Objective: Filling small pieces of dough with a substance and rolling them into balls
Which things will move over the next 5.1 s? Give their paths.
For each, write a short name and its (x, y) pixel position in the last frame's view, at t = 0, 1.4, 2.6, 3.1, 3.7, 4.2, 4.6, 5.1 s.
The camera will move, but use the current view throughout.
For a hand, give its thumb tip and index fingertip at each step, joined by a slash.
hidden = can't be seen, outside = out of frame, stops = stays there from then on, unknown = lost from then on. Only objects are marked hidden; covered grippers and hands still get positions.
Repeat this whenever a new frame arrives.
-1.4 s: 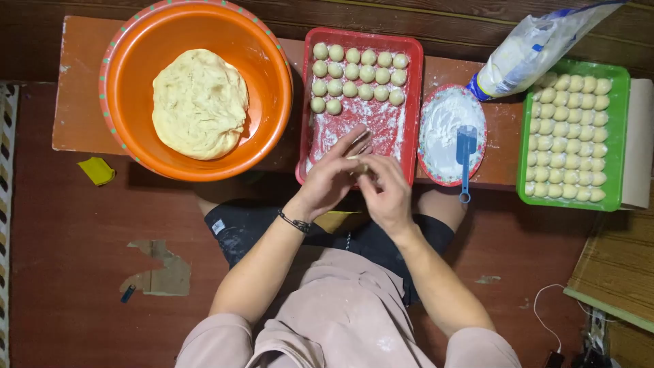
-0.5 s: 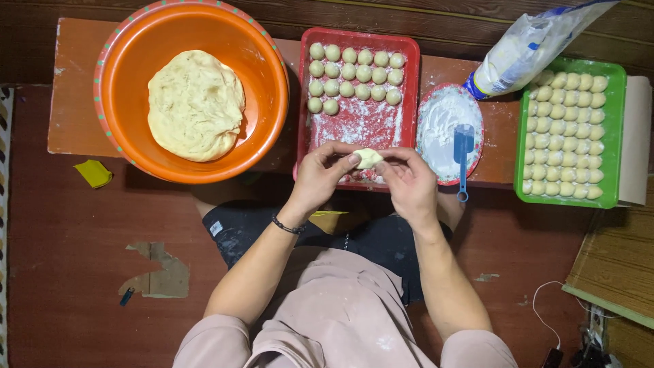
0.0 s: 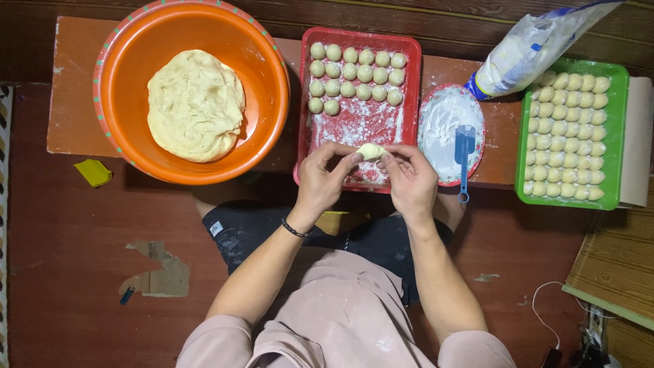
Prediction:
small dough ball: (371, 151) (359, 174) (357, 176) (358, 178) (356, 178) (355, 173) (353, 175) (358, 172)
left hand: (360, 157)/(358, 152) (354, 142)/(370, 143) (352, 137)/(378, 121) (355, 144)/(375, 135) (348, 137)/(374, 133) (342, 137)/(371, 132) (339, 133)/(369, 131) (343, 138)/(372, 136)
right hand: (384, 157)/(387, 146) (354, 181)/(371, 134) (360, 180)/(400, 134) (360, 176)/(359, 157) (362, 188)/(359, 176) (354, 180)/(359, 164) (348, 194)/(357, 165) (349, 173)/(357, 165)

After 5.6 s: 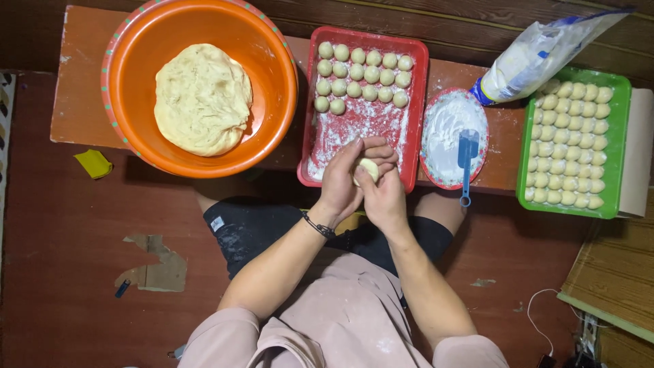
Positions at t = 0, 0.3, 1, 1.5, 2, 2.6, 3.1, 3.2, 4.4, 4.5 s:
small dough ball: (367, 171) (363, 170) (362, 174) (362, 174) (364, 168) (361, 160) (345, 164) (352, 169) (361, 183) (362, 183)
left hand: (355, 140)/(380, 139) (351, 138)/(376, 135) (356, 139)/(386, 140) (353, 134)/(383, 137) (356, 134)/(383, 135) (342, 126)/(373, 101) (314, 113)/(363, 97) (322, 119)/(374, 106) (336, 123)/(373, 119) (338, 121)/(381, 112)
right hand: (352, 169)/(366, 165) (356, 173)/(362, 161) (362, 172)/(364, 160) (349, 186)/(361, 167) (356, 157)/(358, 151) (362, 168)/(372, 154) (373, 173)/(424, 132) (363, 175)/(391, 135) (397, 176)/(437, 138) (395, 178)/(428, 132)

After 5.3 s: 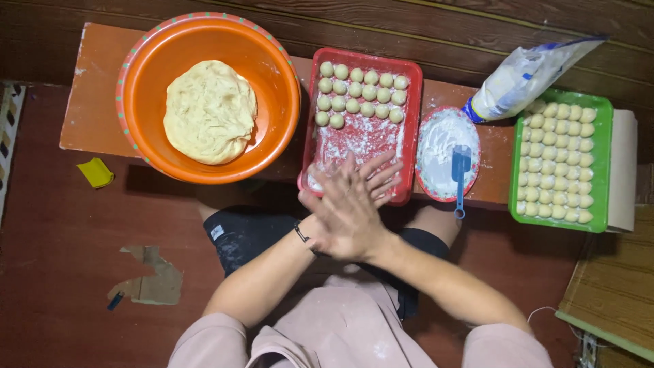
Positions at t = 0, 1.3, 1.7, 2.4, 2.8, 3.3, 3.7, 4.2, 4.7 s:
left hand: (330, 155)/(388, 154) (347, 176)/(367, 134) (312, 168)/(360, 128) (368, 164)/(395, 162) (312, 143)/(361, 128) (364, 159)/(387, 139) (361, 144)/(380, 138) (353, 147)/(376, 131) (353, 140)/(377, 130)
right hand: (305, 248)/(299, 193) (318, 214)/(319, 146) (304, 226)/(307, 159) (353, 159)/(350, 106) (306, 218)/(305, 149) (328, 182)/(337, 122) (408, 111)/(409, 69) (373, 163)/(382, 148) (379, 167)/(383, 153)

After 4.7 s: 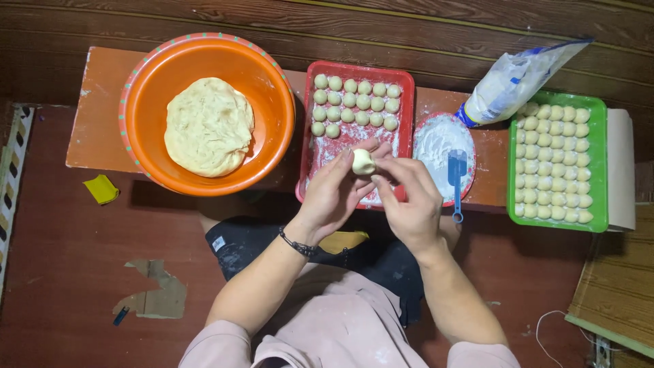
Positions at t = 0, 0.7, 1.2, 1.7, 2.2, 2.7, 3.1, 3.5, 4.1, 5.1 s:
small dough ball: (363, 162) (368, 166) (375, 161) (367, 165) (355, 163) (348, 180) (341, 180) (341, 181) hidden (345, 184)
left hand: (348, 148)/(372, 139) (352, 146)/(384, 139) (377, 171)/(374, 146) (365, 167)/(370, 151) (343, 142)/(375, 132) (329, 136)/(370, 122) (318, 133)/(364, 120) (320, 134)/(366, 125) (324, 169)/(381, 151) (334, 148)/(372, 146)
right hand: (373, 173)/(376, 160) (373, 173)/(379, 155) (376, 169)/(381, 147) (379, 170)/(379, 154) (356, 175)/(359, 157) (335, 185)/(343, 162) (352, 191)/(345, 177) (372, 185)/(366, 159) (327, 205)/(333, 145) (367, 176)/(368, 124)

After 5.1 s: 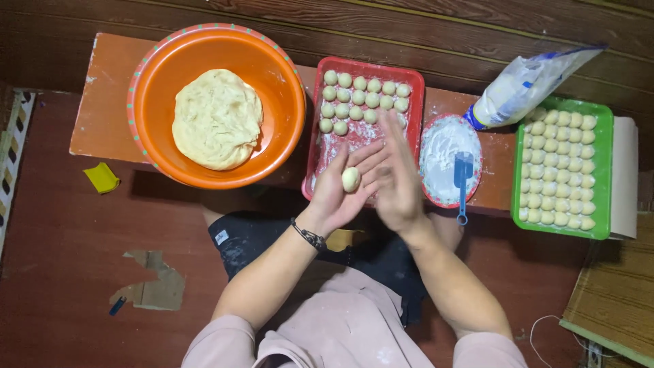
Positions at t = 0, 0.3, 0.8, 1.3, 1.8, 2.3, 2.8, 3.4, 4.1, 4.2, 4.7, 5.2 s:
left hand: (341, 142)/(379, 142) (363, 151)/(405, 146) (348, 145)/(379, 126) (352, 143)/(389, 136) (360, 148)/(395, 151) (343, 136)/(386, 132) (347, 139)/(389, 136) (346, 139)/(392, 140) (331, 133)/(378, 124) (333, 137)/(382, 128) (327, 134)/(378, 123) (336, 152)/(374, 133)
right hand: (380, 173)/(381, 119) (349, 182)/(354, 135) (380, 174)/(381, 164) (360, 176)/(362, 172) (359, 182)/(359, 178) (365, 190)/(358, 181) (369, 190)/(360, 176) (369, 194)/(358, 174) (365, 180)/(368, 178) (352, 184)/(356, 166) (348, 197)/(349, 177) (328, 220)/(319, 158)

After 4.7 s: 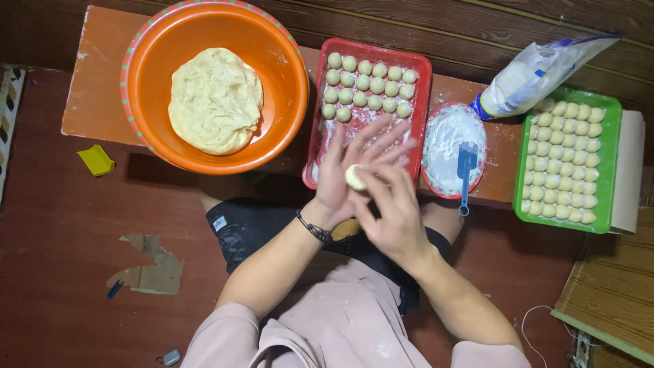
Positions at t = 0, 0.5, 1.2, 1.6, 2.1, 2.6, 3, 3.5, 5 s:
left hand: (333, 124)/(387, 114) (342, 143)/(382, 123) (340, 163)/(403, 156) (342, 169)/(390, 159) (351, 145)/(385, 133) (326, 148)/(390, 146) (343, 145)/(378, 144) (364, 164)/(393, 141) (326, 138)/(360, 123)
right hand: (353, 190)/(356, 169) (333, 214)/(324, 149) (321, 224)/(322, 159) (337, 194)/(345, 131) (334, 190)/(344, 127) (314, 213)/(313, 153) (330, 200)/(328, 136) (328, 205)/(336, 139) (357, 176)/(357, 176)

